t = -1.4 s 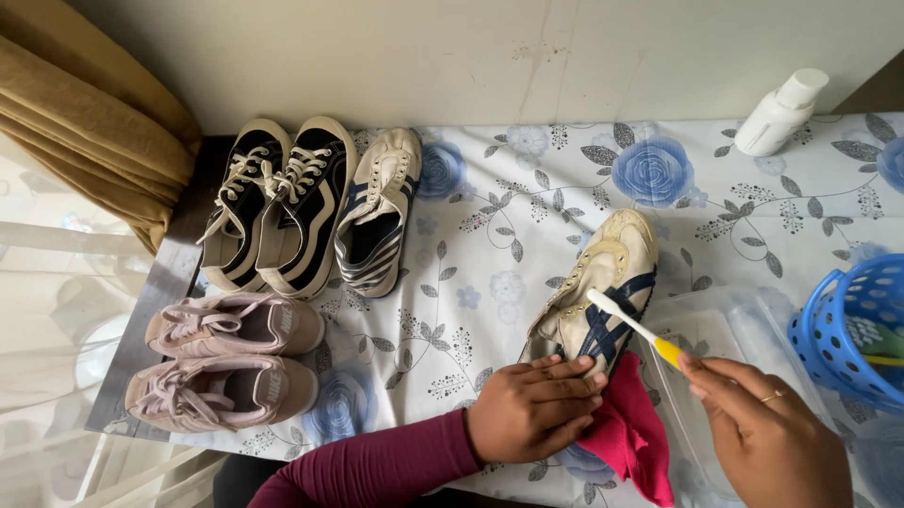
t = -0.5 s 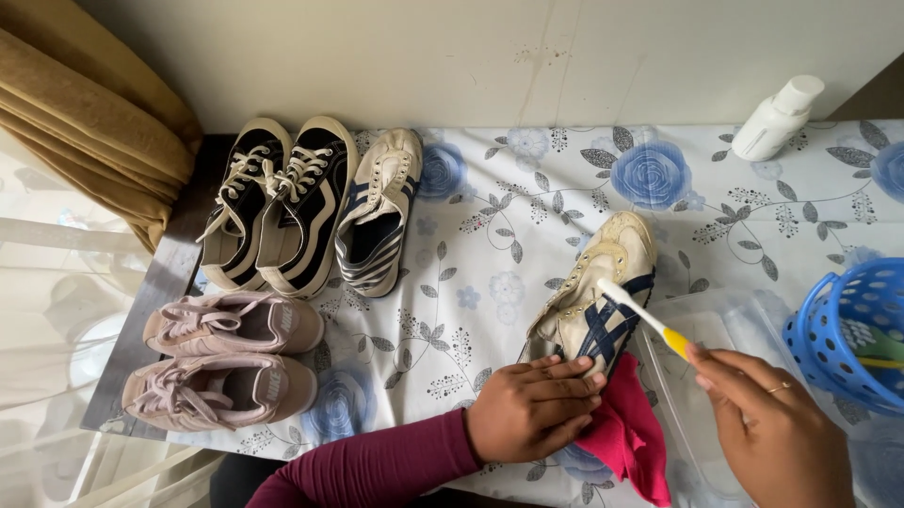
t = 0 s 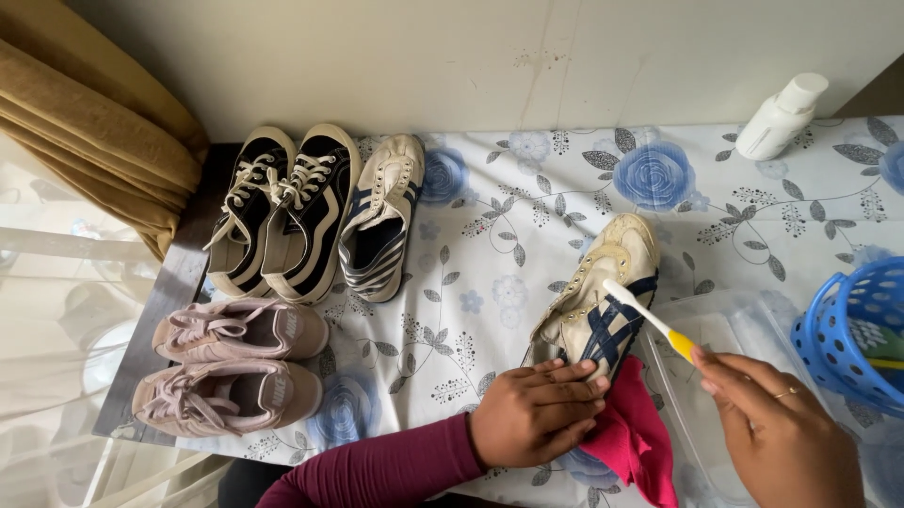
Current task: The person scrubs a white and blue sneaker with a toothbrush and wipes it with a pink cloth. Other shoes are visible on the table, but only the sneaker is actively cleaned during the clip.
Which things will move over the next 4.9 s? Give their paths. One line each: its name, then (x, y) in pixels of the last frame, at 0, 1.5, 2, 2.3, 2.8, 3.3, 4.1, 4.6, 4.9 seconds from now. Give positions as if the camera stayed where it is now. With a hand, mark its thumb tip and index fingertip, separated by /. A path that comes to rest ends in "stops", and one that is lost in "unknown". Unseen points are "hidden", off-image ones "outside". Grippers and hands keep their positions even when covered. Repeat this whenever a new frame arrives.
white and yellow toothbrush: (671, 333) (717, 342) (711, 338) (687, 335) (653, 340) (681, 343) (683, 354) (660, 359) (661, 360)
right hand: (723, 389)/(695, 350) (756, 407)/(741, 363) (757, 404)/(735, 362) (739, 400)/(708, 358) (715, 398)/(681, 355) (737, 403)/(710, 363) (735, 407)/(709, 371) (724, 413)/(689, 375) (725, 416)/(687, 376)

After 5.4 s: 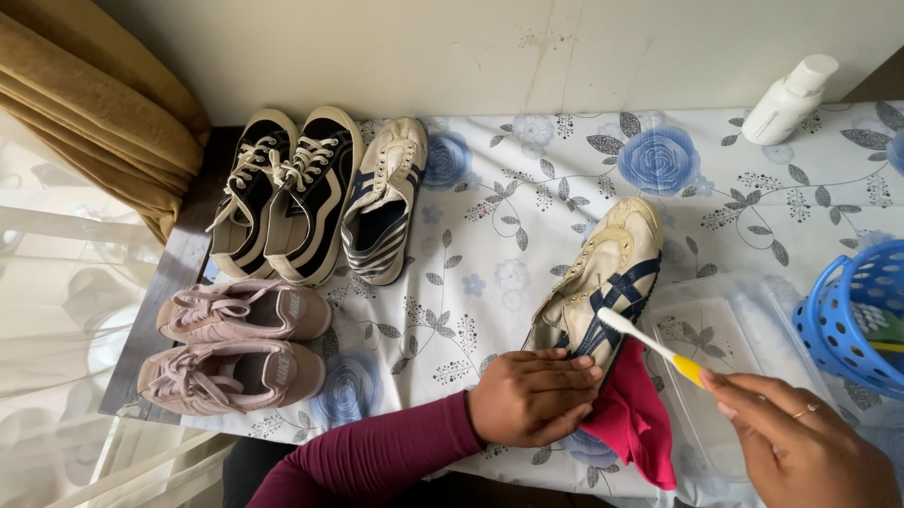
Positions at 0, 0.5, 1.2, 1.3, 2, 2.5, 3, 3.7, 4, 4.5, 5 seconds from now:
white and yellow toothbrush: (674, 358) (660, 350) (683, 365) (698, 366) (690, 361) (649, 364) (630, 374) (642, 368) (645, 367) (638, 370) (633, 382)
left hand: (589, 407)/(597, 390) (586, 404)/(597, 387) (583, 401)/(595, 380) (583, 400)/(596, 381) (586, 405)/(595, 391) (585, 416)/(594, 403) (579, 411)/(581, 401) stops
right hand: (749, 410)/(700, 373) (729, 405)/(690, 366) (741, 419)/(712, 374) (753, 420)/(724, 377) (747, 418)/(715, 376) (717, 413)/(679, 379) (704, 417)/(663, 383) (718, 421)/(664, 381) (723, 421)/(669, 382) (712, 423)/(663, 385) (721, 433)/(664, 394)

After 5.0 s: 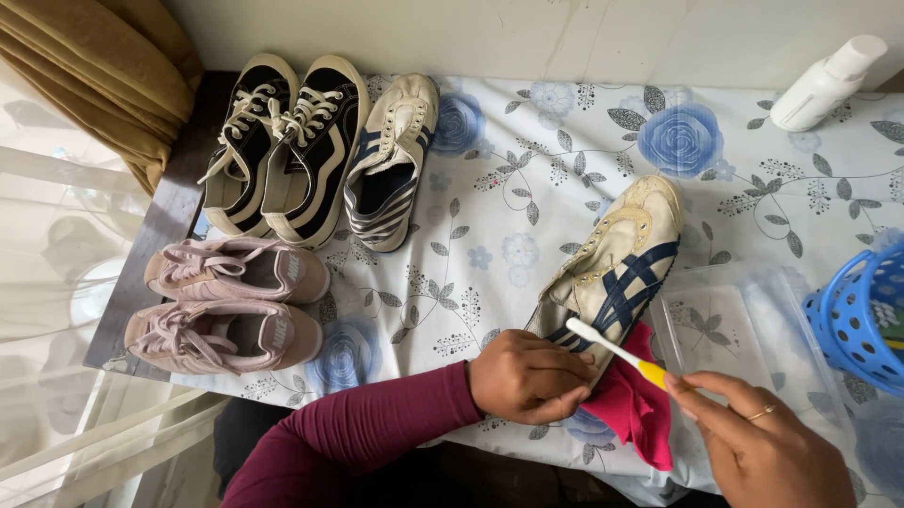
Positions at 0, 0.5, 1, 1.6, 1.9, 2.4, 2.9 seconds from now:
white and yellow toothbrush: (640, 365) (701, 364) (703, 373) (676, 340) (689, 333) (735, 364) (744, 361)
left hand: (587, 390)/(583, 383) (597, 394)/(612, 370) (598, 385)/(612, 366) (596, 393)/(612, 374) (596, 395)/(610, 379) (605, 406)/(620, 389) (599, 391)/(603, 382)
right hand: (723, 420)/(670, 379) (754, 424)/(732, 377) (756, 430)/(732, 386) (730, 398)/(705, 360) (742, 395)/(719, 352) (785, 430)/(763, 386) (679, 420)/(695, 385)

